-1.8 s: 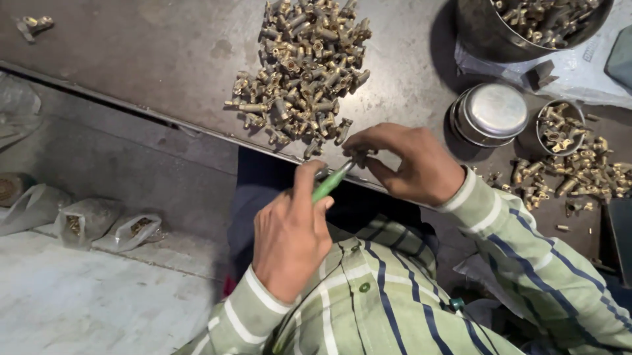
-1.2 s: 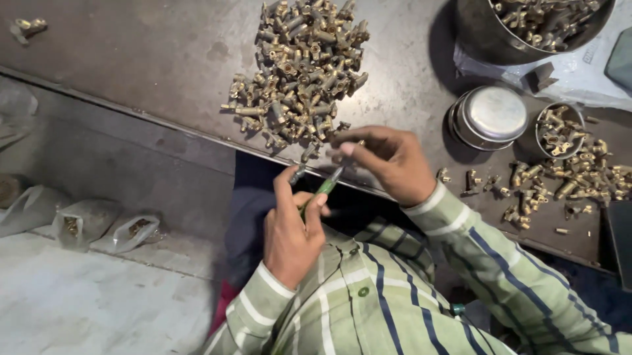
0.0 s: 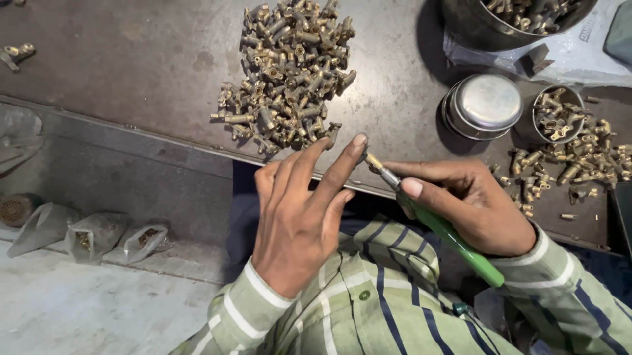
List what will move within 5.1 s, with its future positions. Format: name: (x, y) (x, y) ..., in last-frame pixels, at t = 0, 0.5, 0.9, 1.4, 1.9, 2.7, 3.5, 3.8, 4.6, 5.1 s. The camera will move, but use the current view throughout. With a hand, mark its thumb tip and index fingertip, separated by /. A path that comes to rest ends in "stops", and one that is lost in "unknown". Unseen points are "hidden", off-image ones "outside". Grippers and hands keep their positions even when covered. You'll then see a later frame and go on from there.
green-handled tool: (439, 227) (439, 220) (353, 156) (357, 168) (334, 177) (349, 179) (344, 185) (343, 184) (342, 185) (326, 189)
brass valve fitting: hidden hidden (395, 137) (412, 119) (394, 131) (397, 127) (411, 138) (398, 134) (395, 134) (393, 134)
left hand: (347, 193)/(358, 137) (357, 211)/(358, 154) (353, 197)/(312, 147) (312, 198)/(328, 172) (305, 196)/(296, 161) (328, 193)/(320, 165) (332, 196)/(319, 170) (326, 194)/(312, 157) (330, 192)/(310, 160) (319, 194)/(299, 161)
right hand: (408, 188)/(382, 168) (412, 177)/(385, 158) (373, 133)/(367, 127) (441, 99)/(419, 94) (416, 123)/(403, 108) (417, 123)/(404, 117) (454, 125)/(429, 131) (415, 127)/(401, 122) (404, 117)/(382, 110) (407, 135)/(395, 124)

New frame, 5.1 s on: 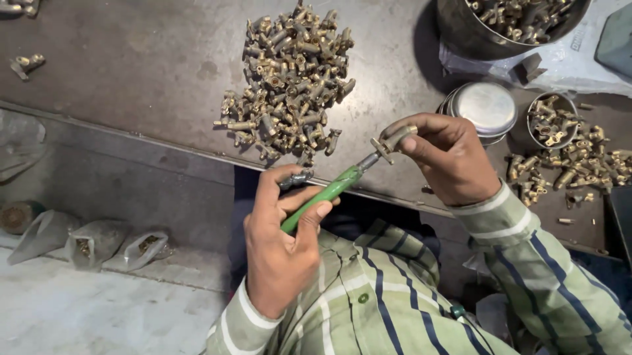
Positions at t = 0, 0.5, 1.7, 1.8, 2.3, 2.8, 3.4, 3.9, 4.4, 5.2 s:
green-handled tool: (328, 194) (328, 188) (309, 189) (310, 188) (320, 171) (333, 138) outside outside outside outside
large steel pot: (512, 20) (512, 20) (512, 20) (512, 20) (512, 20) (512, 20) (512, 20) outside outside outside
grey-green plastic bin: (616, 45) hidden outside outside (631, 88) outside stops
left hand: (320, 199)/(301, 167) (322, 196)/(298, 169) (303, 201)/(278, 177) (304, 196)/(280, 173) (313, 184)/(287, 158) (329, 148)/(297, 120) (423, 7)/outside (434, 10)/outside (431, 16)/outside outside
right hand: (406, 142)/(394, 131) (578, 20)/(582, 6) (631, 14)/(631, 3) unknown

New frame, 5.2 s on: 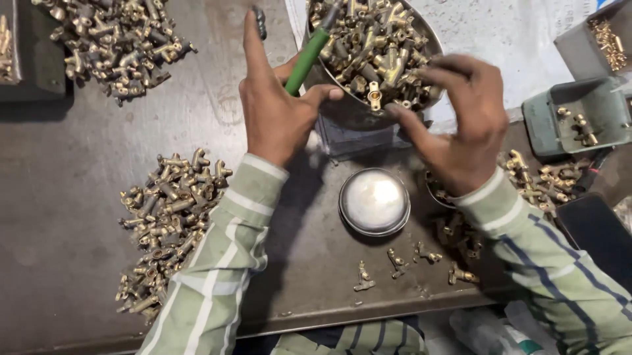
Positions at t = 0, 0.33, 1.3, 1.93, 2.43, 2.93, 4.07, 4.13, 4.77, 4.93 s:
green-handled tool: (311, 51) (395, 16) (272, 152) (154, 268) (148, 292) (142, 345) outside outside outside outside
large steel pot: (373, 57) (419, 51) hidden hidden hidden (424, 81) outside stops
brass valve fitting: hidden hidden hidden hidden hidden hidden (303, 235) (310, 232) (299, 312) (292, 334)
left hand: (339, 86)/(247, 12) (418, 44)/outside (297, 163)/(201, 118) (186, 266)/(76, 250) (182, 295)/(106, 276) (168, 346)/(82, 329) outside outside outside outside
right hand: (398, 98)/(423, 66) (461, 64)/(466, 59) unknown

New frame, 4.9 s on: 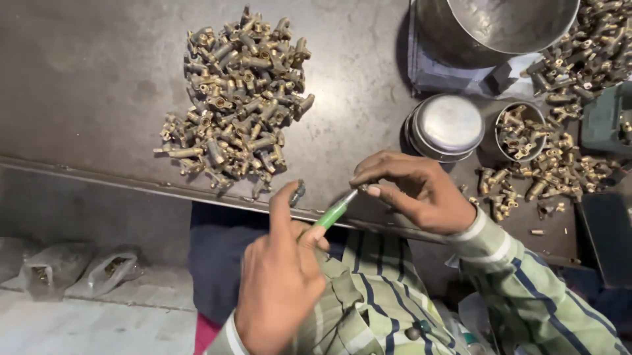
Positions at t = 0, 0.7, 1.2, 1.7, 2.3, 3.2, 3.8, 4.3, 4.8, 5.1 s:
green-handled tool: (331, 217) (295, 235) (354, 207) (451, 240) (461, 247) (336, 190) (339, 202) (352, 205) (353, 209) (339, 194)
brass valve fitting: (365, 185) (330, 194) hidden hidden hidden (417, 130) (401, 156) (408, 157) (406, 162) (396, 153)
left hand: (310, 235)/(293, 179) (294, 238)/(266, 206) (354, 219)/(309, 172) (350, 226)/(337, 165) (339, 214)/(366, 157) (311, 214)/(299, 184) (316, 212)/(308, 175) (325, 216)/(316, 184) (336, 221)/(323, 187) (316, 219)/(316, 199)
right hand: (374, 192)/(358, 182) (387, 160)/(372, 145) (384, 189)/(366, 181) (422, 197)/(400, 168) (432, 196)/(391, 183) (444, 115)/(418, 109) (417, 151)/(401, 126) (423, 159)/(413, 141) (429, 166)/(425, 148) (408, 160)/(396, 140)

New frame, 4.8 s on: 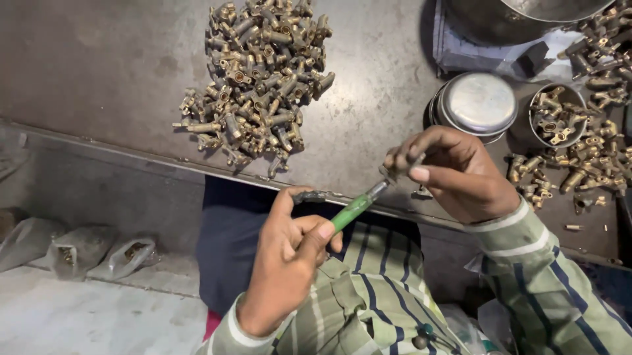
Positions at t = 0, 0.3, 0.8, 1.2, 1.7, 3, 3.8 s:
green-handled tool: (349, 214) (332, 200) (345, 212) (343, 211) (348, 195) (484, 39) (257, 208)
large steel pot: (525, 15) (525, 15) (525, 15) (525, 15) (525, 15) outside (498, 28)
brass valve fitting: (400, 168) (392, 159) (396, 158) (423, 133) (399, 152) outside hidden
left hand: (331, 225)/(319, 192) (309, 224)/(308, 205) (334, 214)/(323, 185) (336, 217)/(325, 187) (327, 208)/(318, 179) (453, 85)/(428, 30) (260, 237)/(226, 203)
right hand: (423, 173)/(419, 155) (404, 166)/(392, 146) (414, 156)/(402, 143) (450, 130)/(432, 125) (414, 154)/(404, 140) (533, 17)/outside (324, 89)/(328, 74)

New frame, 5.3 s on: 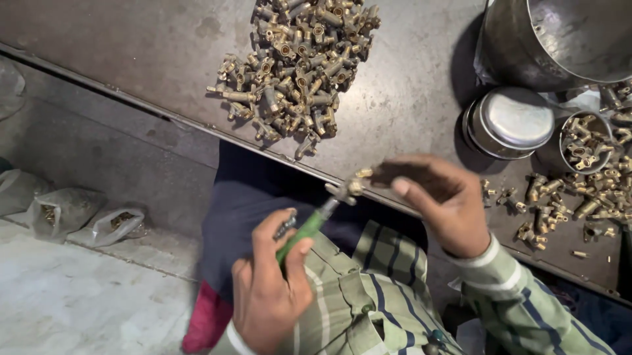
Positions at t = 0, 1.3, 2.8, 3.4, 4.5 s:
green-handled tool: (305, 232) (463, 262) (366, 190) (363, 194) (375, 180)
brass valve fitting: (350, 186) hidden (444, 148) (431, 153) (419, 157)
left hand: (303, 233)/(285, 205) (336, 201)/(389, 158) (344, 205)/(339, 164) (340, 204)/(336, 172) (339, 199)/(355, 177)
right hand: (394, 186)/(385, 165) (429, 216)/(406, 190) (461, 147)/(439, 126) (449, 149)/(435, 144) (438, 156)/(423, 145)

